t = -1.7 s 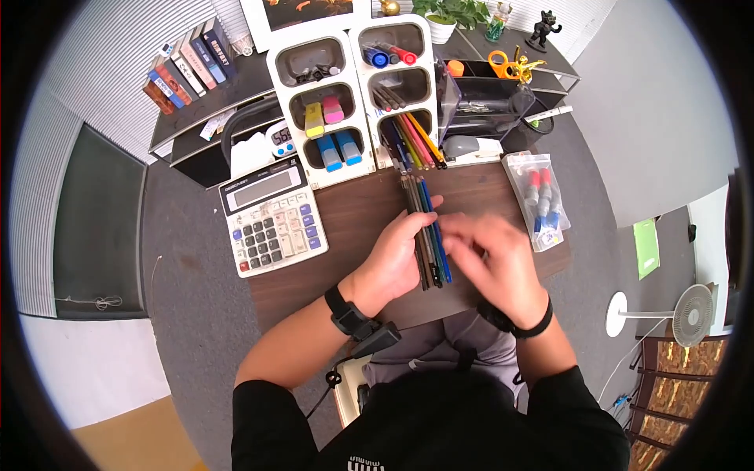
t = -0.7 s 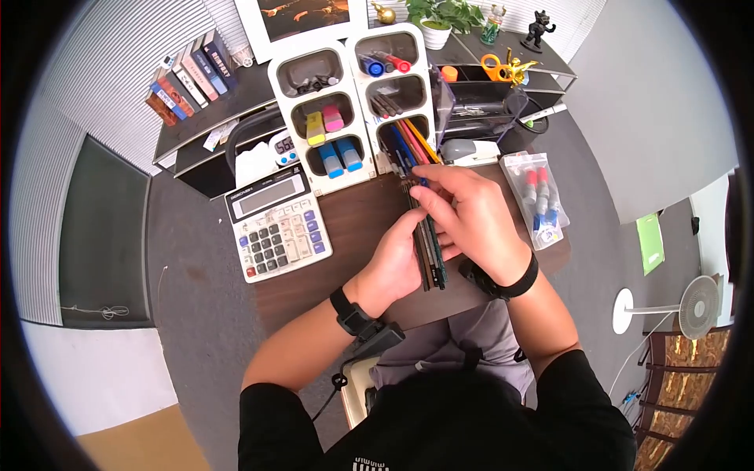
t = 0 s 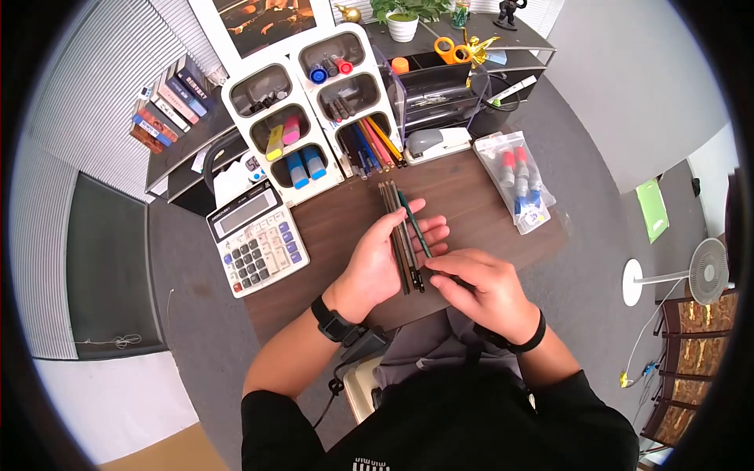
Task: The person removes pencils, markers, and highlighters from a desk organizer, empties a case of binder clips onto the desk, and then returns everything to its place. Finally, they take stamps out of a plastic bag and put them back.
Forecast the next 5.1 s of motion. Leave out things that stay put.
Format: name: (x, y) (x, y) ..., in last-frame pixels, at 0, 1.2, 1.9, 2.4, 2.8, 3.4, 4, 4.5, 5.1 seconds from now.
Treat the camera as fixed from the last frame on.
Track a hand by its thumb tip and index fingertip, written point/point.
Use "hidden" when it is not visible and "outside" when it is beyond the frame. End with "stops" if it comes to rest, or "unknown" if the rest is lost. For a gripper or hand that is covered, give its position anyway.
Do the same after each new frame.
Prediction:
gray colored pencil: (395, 238) (404, 223) (364, 178) hidden hidden hidden hidden hidden hidden
dark brown colored pencil: (408, 235) (409, 221) (410, 228) (404, 223) (414, 229) (400, 154) hidden hidden hidden
brown colored pencil: (398, 237) (399, 224) (401, 231) (397, 226) (408, 233) (406, 231) (402, 228) (435, 226) hidden
black colored pencil: (403, 235) (403, 224) (405, 230) (400, 225) (411, 232) (401, 233) (400, 229) (406, 234) (393, 220)
left hand: (400, 210)/(423, 201) (402, 215)/(410, 193) (391, 208)/(416, 200) (391, 209)/(409, 194) (410, 220)/(421, 199) (398, 209)/(420, 198) (396, 210)/(412, 196) (393, 204)/(418, 200) (373, 197)/(402, 189)
right hand: (438, 285)/(434, 264) (428, 278)/(420, 252) (401, 241)/(392, 207) (409, 238)/(402, 209) (431, 290)/(424, 264) (427, 190)/(421, 171) (416, 289)/(407, 263) (457, 287)/(455, 268) (391, 220)/(386, 190)

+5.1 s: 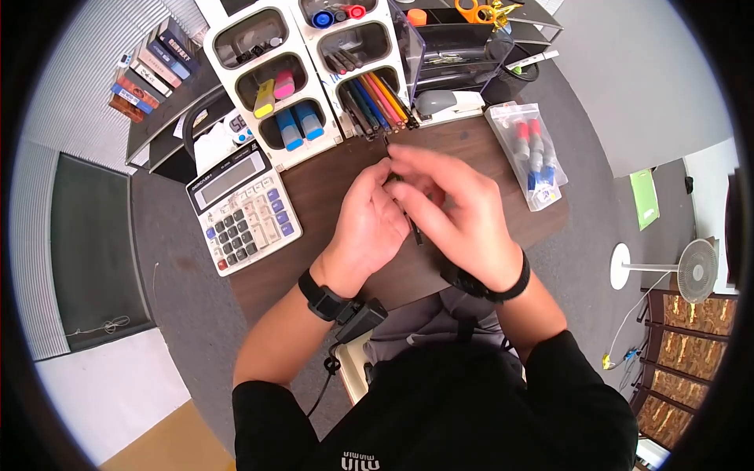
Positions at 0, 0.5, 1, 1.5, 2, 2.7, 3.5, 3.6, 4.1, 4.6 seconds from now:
black colored pencil: (401, 188) (410, 194) (474, 213) hidden hidden hidden hidden hidden hidden hidden
pair of tan pens: (338, 61) (338, 61) (338, 61) (338, 61) (338, 61) (338, 61) (376, 73) (419, 134) (430, 180) (428, 177)
tan pen with green clip: (350, 58) (350, 58) (350, 58) (350, 58) (350, 58) (350, 58) (381, 79) (418, 142) (418, 196) (417, 190)
left hand: (379, 162)/(411, 154) (393, 163)/(422, 159) (357, 141)/(380, 134) (369, 150)/(391, 134) (421, 194)/(421, 185) (357, 149)/(384, 135) (407, 172)/(421, 153) (417, 177)/(429, 154) (434, 198)/(437, 184) (441, 193)/(433, 180)
right hand: (405, 190)/(401, 155) (422, 257)/(419, 233) (485, 277)/(493, 257) (420, 194)/(416, 163) (492, 185)/(486, 226) (476, 188)/(459, 152) (439, 91)/(421, 62) (473, 155)/(472, 136) (446, 225)/(450, 219) (454, 219)/(467, 199)

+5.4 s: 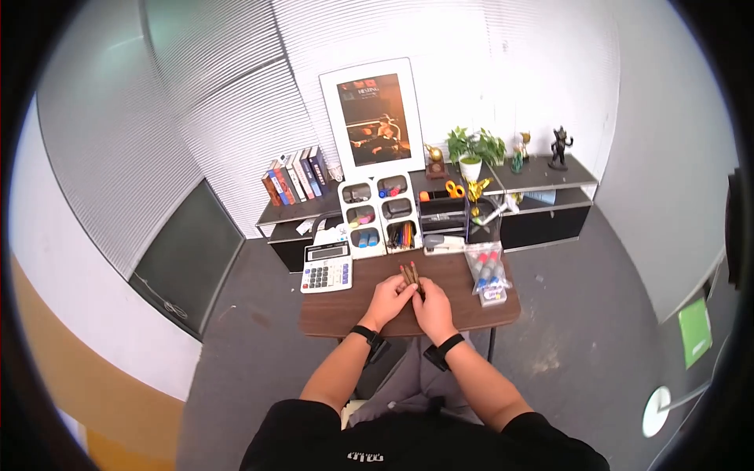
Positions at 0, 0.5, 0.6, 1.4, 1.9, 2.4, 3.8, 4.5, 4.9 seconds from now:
pair of tan pens: (413, 277) (409, 276) (408, 277) (400, 225) (395, 219) (391, 213) stops
tan pen with green clip: (408, 279) (405, 279) (404, 278) (388, 281) (383, 282) (381, 284) (382, 285) (396, 212) (396, 212)
red and white marker: (394, 191) (394, 191) (394, 191) (394, 191) (394, 191) (394, 191) (394, 191) (394, 191) (388, 231)
black marker: (389, 191) (389, 191) (389, 191) (389, 191) (389, 191) (389, 191) (389, 191) (389, 191) (386, 229)
blue marker: (384, 193) (384, 193) (384, 193) (384, 193) (384, 193) (384, 193) (384, 193) (384, 193) (383, 228)
left hand: (413, 286)/(411, 281) (413, 284)/(413, 272) (413, 283)/(414, 272) (382, 273)/(393, 276) (374, 274)/(386, 276) (371, 276)/(385, 276) (374, 275)/(389, 282) stops
right hand: (416, 291)/(418, 281) (416, 291)/(413, 272) (416, 290)/(412, 271) (397, 227)/(399, 221) (388, 214)/(389, 210) (384, 256)/(383, 248) (386, 287)/(383, 277) (393, 210)/(390, 200) (391, 196)/(379, 190)

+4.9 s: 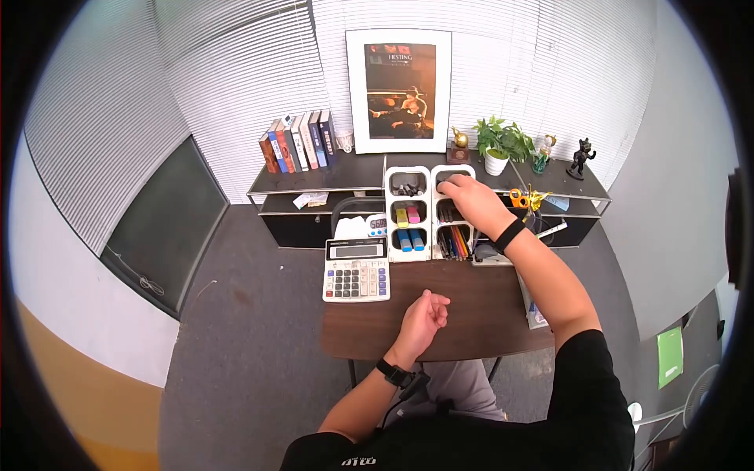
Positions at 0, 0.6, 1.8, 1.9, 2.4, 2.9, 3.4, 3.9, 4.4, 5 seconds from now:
red and white marker: (447, 238) (428, 312) (466, 299) (464, 297) (463, 298) (480, 291) (478, 304) (466, 291) (504, 239) (443, 190)
black marker: (445, 236) (433, 309) (466, 288) (465, 284) (459, 283) (456, 282) (469, 297) (457, 292) (456, 284) (455, 292)
blue marker: (440, 234) (433, 301) (477, 290) (478, 288) (477, 282) (455, 291) (460, 302) (450, 295) (449, 287) (447, 288)
left hand: (425, 291)/(446, 301) (437, 296)/(440, 283) (480, 303)/(480, 291) (481, 308)/(481, 293) (474, 309)/(472, 289) (471, 298)/(468, 285) (475, 312)/(487, 291) (470, 289)/(482, 282) (465, 275)/(477, 284) (457, 267)/(475, 283)
right hand: (457, 198)/(443, 188) (453, 320)/(456, 307) (468, 310)/(470, 303) (468, 310)/(471, 305) (466, 309)/(467, 299) (470, 301)/(473, 287) (464, 314)/(466, 302) (461, 315)/(466, 300) (520, 261)/(522, 248) (467, 258)/(467, 243)

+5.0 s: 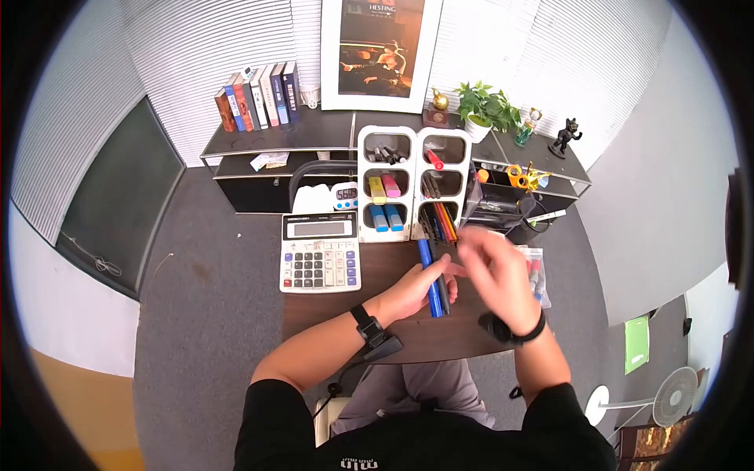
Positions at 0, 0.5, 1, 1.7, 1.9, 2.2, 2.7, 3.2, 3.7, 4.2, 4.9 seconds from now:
black marker: (439, 283) (460, 283) (454, 165) (438, 158) stops
blue marker: (430, 278) (430, 280) (432, 277) (443, 267) (491, 181) (448, 158) stops
slim black pen: hidden hidden hidden hidden hidden hidden hidden (429, 218) (448, 270) (446, 283) (444, 284)
white pens with black caps: (388, 155) (388, 155) (388, 155) (388, 155) (388, 155) (388, 155) (406, 178) (428, 207) (451, 275) (447, 282) (448, 284)
left hand: (446, 256)/(465, 274) (440, 253)/(473, 270) (445, 256)/(460, 279) (447, 272)/(461, 271) (453, 276)/(466, 273) (454, 273)/(465, 272) (454, 272)/(465, 271) (449, 274)/(463, 261) (453, 278)/(458, 270) (456, 287)/(453, 284) (454, 284)/(459, 276)
right hand: (466, 252)/(465, 232) (476, 304)/(473, 284) (468, 186)/(467, 166) (473, 291)/(477, 267) (512, 209)/(521, 188) (457, 176)/(461, 156) (391, 171)/(382, 161) (460, 228)/(461, 208) (462, 299)/(468, 284) (456, 308)/(466, 293) (459, 307)/(466, 287)

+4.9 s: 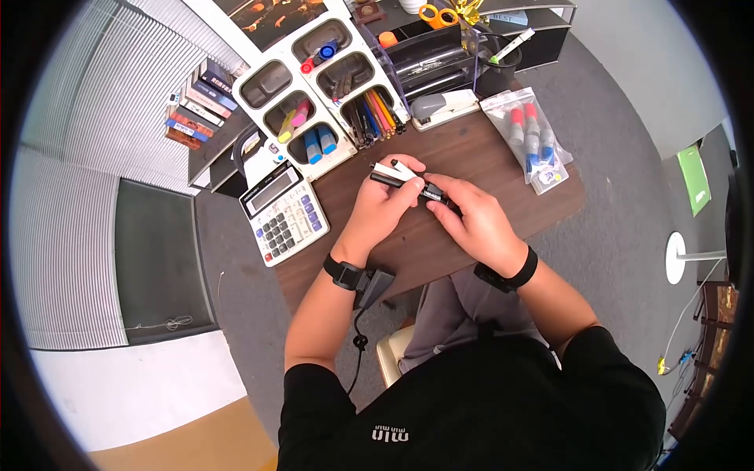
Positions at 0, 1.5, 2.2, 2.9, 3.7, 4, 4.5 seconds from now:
slim black pen: (403, 187) (405, 194) (405, 185) (418, 178) (276, 85) (279, 77) (279, 77)
white pens with black caps: (415, 183) (419, 189) (425, 183) (441, 180) (441, 186) (442, 190) (436, 197)
left hand: (418, 181)/(422, 168) (431, 195)/(429, 165) (426, 187)/(427, 156) (418, 198)/(420, 175) (285, 91)/(272, 80) (299, 117)/(291, 109) (425, 223)/(420, 207)
right hand: (434, 207)/(432, 179) (435, 202)/(425, 181) (436, 203)/(432, 176) (445, 196)/(443, 181) (448, 202)/(447, 187) (451, 205)/(450, 190) (446, 212)/(446, 197)

